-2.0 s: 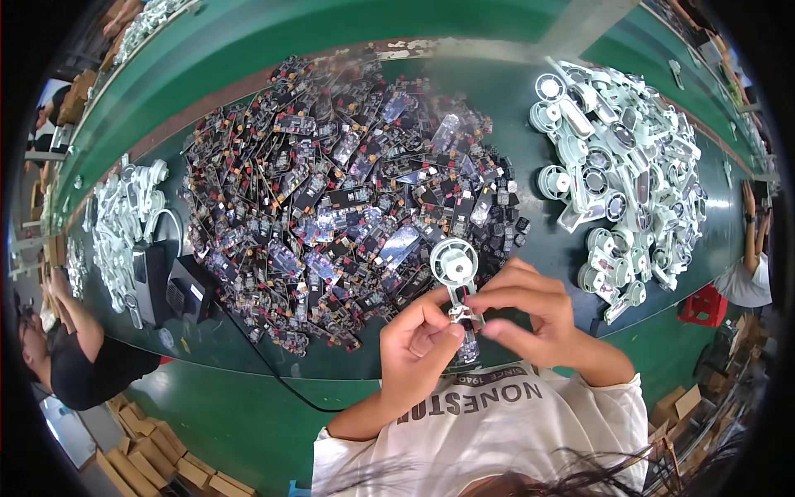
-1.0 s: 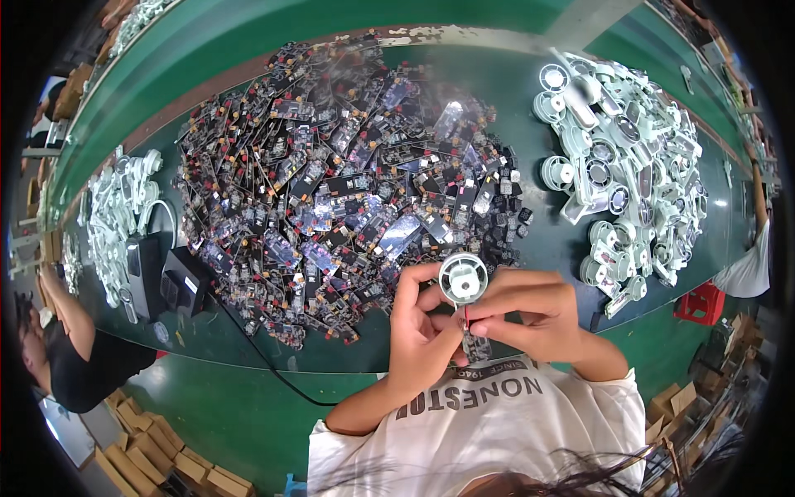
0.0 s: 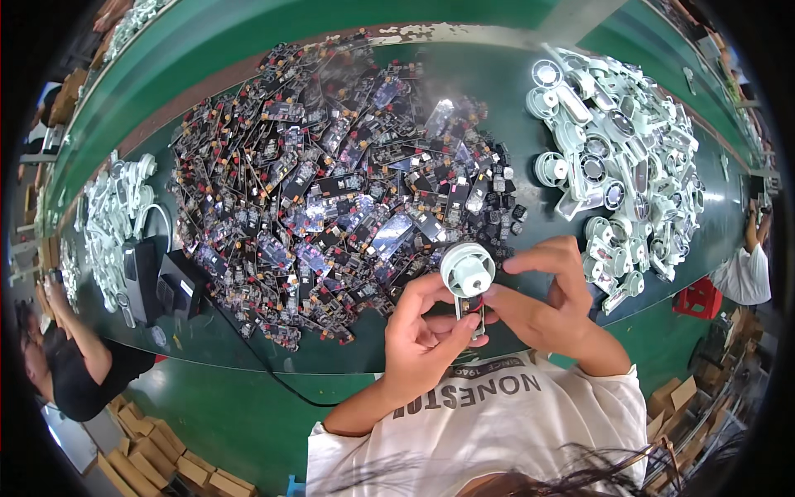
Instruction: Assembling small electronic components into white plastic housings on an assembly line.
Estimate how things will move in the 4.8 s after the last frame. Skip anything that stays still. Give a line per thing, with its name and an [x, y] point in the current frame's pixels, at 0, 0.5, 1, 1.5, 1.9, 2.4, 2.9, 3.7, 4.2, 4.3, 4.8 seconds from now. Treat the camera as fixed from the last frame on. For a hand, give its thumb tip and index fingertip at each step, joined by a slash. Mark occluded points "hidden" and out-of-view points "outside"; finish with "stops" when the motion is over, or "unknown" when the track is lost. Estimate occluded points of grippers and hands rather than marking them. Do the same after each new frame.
white plastic fan housing: [468, 286] [467, 285] [462, 126] [647, 52] stops
small black circuit board: [475, 319] [477, 324] [472, 160] hidden hidden hidden hidden hidden hidden hidden hidden
white plastic fan housing: [559, 89] [559, 89] [559, 89] [559, 89] [559, 89] [574, 79] [598, 77] [524, 254] [521, 251] [521, 253] [514, 253]
small black circuit board: hidden hidden hidden hidden [384, 295] [460, 290] [451, 298] [446, 282] [449, 278] stops
left hand: [472, 320]/[455, 271] [473, 312]/[459, 292] [494, 329]/[430, 231] [395, 325]/[402, 309] [401, 288]/[388, 290] [456, 284]/[468, 271] [438, 286]/[458, 284] [471, 280]/[468, 266] [459, 285]/[451, 275] [459, 286]/[453, 280] [455, 282]/[445, 270]
right hand: [496, 307]/[496, 287] [485, 313]/[479, 294] [480, 138]/[475, 140] [546, 54]/[538, 41] [572, 116]/[558, 84] [566, 107]/[538, 63] [595, 107]/[590, 80] [506, 268]/[525, 203] [498, 278]/[472, 276] [489, 287]/[475, 274] [471, 289]/[475, 277]

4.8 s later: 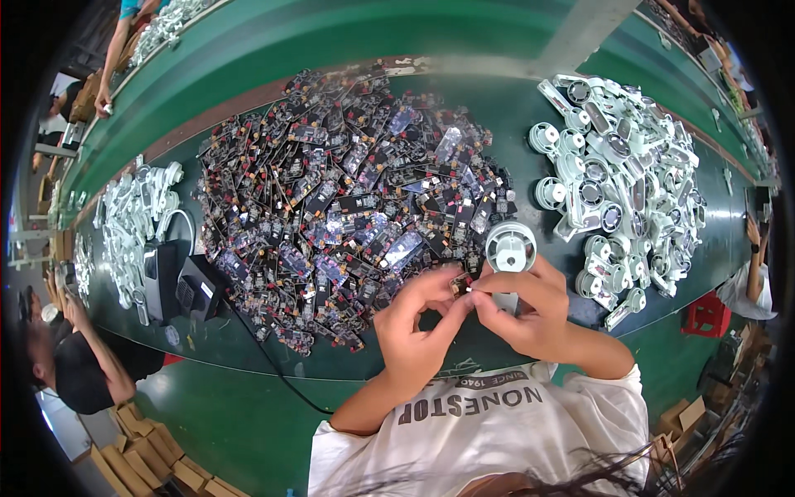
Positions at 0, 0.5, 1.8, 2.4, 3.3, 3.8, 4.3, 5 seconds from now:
white plastic fan housing: [509, 263] [504, 265] [487, 261] [440, 319] [453, 287] [464, 296] [462, 294] [453, 287]
small black circuit board: [457, 286] [461, 293] [455, 299] [437, 392] [449, 345] [455, 350] [458, 346] [462, 334]
left hand: [459, 293]/[451, 282] [466, 295]/[457, 294] [462, 302]/[454, 304] [442, 377]/[427, 381] [453, 320]/[444, 331] [458, 328]/[450, 335] [459, 325]/[451, 334] [458, 320]/[452, 330]
right hand: [474, 299]/[477, 288] [476, 296]/[478, 287] [471, 305]/[471, 286] [483, 380]/[440, 345] [512, 283]/[508, 273] [475, 310]/[475, 298] [470, 303]/[474, 293] [468, 323]/[461, 301]

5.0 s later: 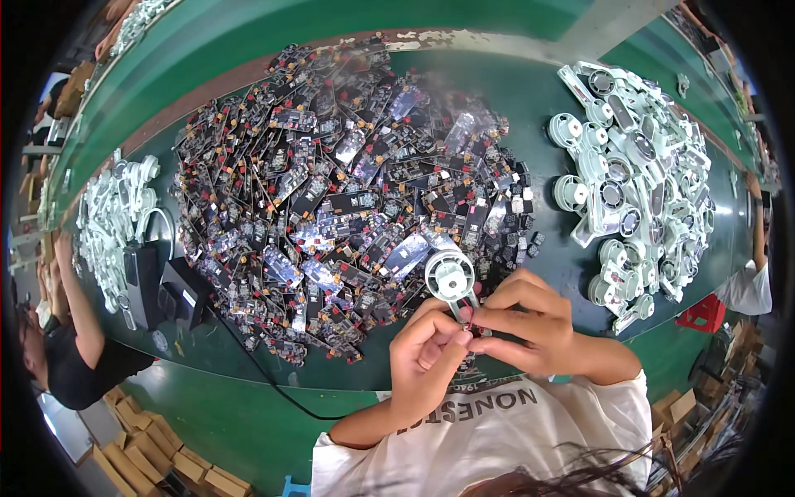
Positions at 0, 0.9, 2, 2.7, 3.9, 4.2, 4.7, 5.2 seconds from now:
white plastic fan housing: [456, 291] [496, 291] [476, 300] [476, 303] [471, 302] [472, 294] [460, 311] [485, 299]
small black circuit board: [470, 352] [495, 336] [483, 331] [484, 339] [498, 339] [507, 344] [502, 350] [490, 342]
left hand: [465, 334]/[458, 345] [470, 346]/[478, 300] [482, 335]/[466, 313] [483, 335]/[466, 317] [474, 347]/[475, 295] [470, 335]/[449, 280] [466, 328]/[441, 300] [466, 330]/[465, 284]
right hand: [476, 339]/[471, 318] [506, 318]/[505, 299] [503, 324]/[492, 302] [488, 325]/[489, 317] [511, 319]/[517, 308] [503, 324]/[487, 315] [497, 334]/[477, 329] [495, 328]/[490, 310]

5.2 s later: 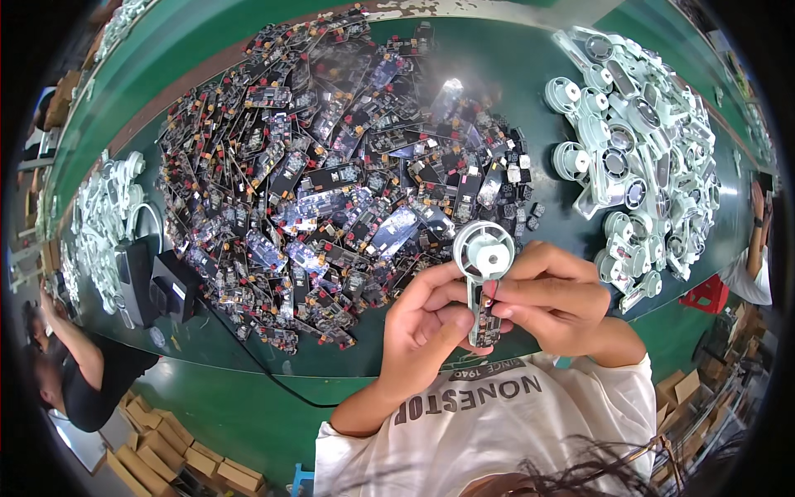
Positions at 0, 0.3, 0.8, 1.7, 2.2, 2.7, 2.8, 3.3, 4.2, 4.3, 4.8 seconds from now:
white plastic fan housing: [482, 276] [495, 274] [477, 274] [465, 282] [459, 276] stops
small black circuit board: [488, 323] [496, 317] [483, 316] [475, 314] [475, 313] [480, 309] [476, 310] [478, 313] [478, 312] [477, 312] [482, 317]
left hand: [462, 310]/[459, 260] [469, 333]/[483, 279] [475, 323]/[470, 289] [474, 316]/[455, 292] [468, 312]/[448, 288] [474, 315]/[457, 293] [469, 314]/[451, 292] [464, 312]/[449, 285] [464, 310]/[452, 291] stops
right hand: [493, 307]/[487, 288] [502, 307]/[500, 293] [487, 306]/[489, 294] [482, 299]/[488, 284] [487, 290]/[484, 277] [488, 292]/[491, 277] [486, 290]/[489, 275] [490, 294]/[497, 284] [484, 298]/[484, 282] [481, 302]/[483, 286] [477, 305]/[484, 284]

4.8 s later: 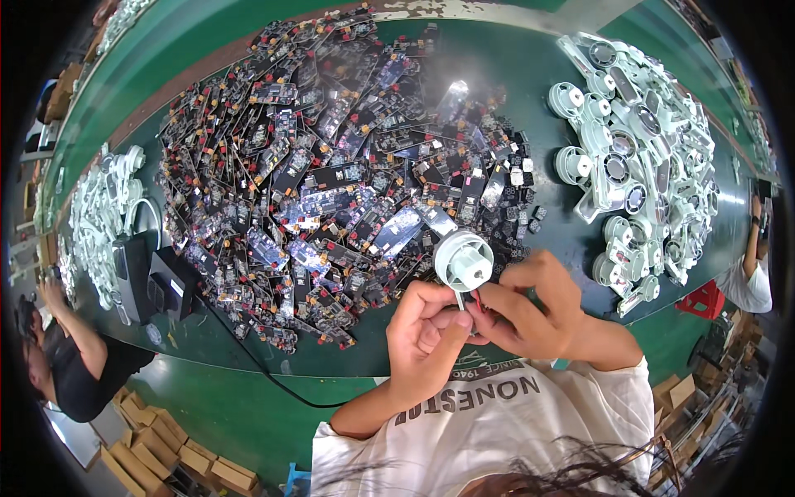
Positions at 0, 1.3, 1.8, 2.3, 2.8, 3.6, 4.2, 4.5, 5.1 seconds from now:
white plastic fan housing: [466, 277] [460, 290] [472, 285] [472, 284] [485, 273] [499, 269] [504, 269] [494, 272] [476, 283]
small black circuit board: [483, 318] [523, 339] [475, 330] [478, 325] [486, 313] [497, 310] [499, 307] [496, 315] [480, 314]
left hand: [463, 316]/[453, 294] [464, 300]/[447, 296] [463, 296]/[453, 302] [464, 302]/[461, 299] [465, 324]/[472, 278] [474, 320]/[483, 284] [475, 324]/[485, 285] [478, 323]/[476, 283] [479, 312]/[463, 299]
right hand: [479, 307]/[486, 286] [505, 316]/[487, 316] [490, 312]/[481, 296] [492, 315]/[484, 298] [495, 307]/[496, 285] [504, 301]/[516, 284] [500, 294]/[506, 284] [492, 298]/[505, 283] [499, 293]/[496, 284]

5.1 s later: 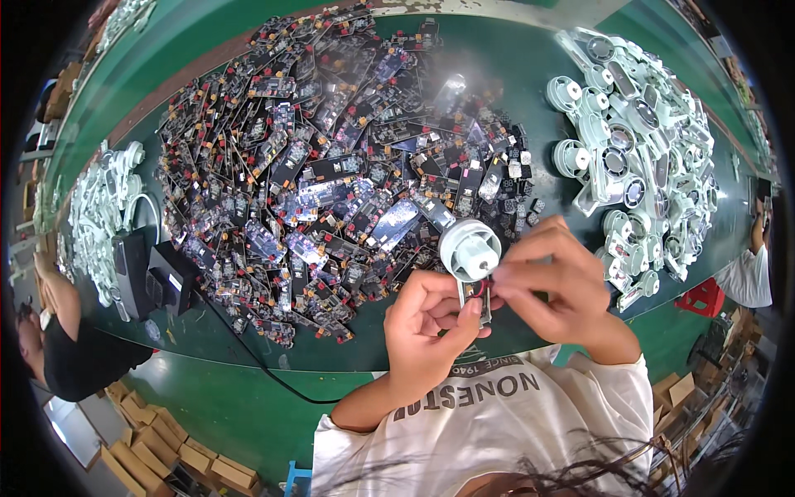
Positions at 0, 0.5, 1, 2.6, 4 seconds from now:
white plastic fan housing: [472, 270] [470, 273] [462, 260] outside outside
white plastic fan housing: [565, 96] [565, 96] [565, 96] [628, 225] [535, 263]
left hand: [477, 304]/[461, 291] [474, 301]/[459, 290] [467, 296]/[454, 266] [380, 290]/[376, 281] [471, 301]/[464, 294]
right hand: [497, 285]/[493, 275] [498, 303]/[491, 275] [484, 292]/[474, 281] [630, 205]/[629, 149] [497, 293]/[481, 279]

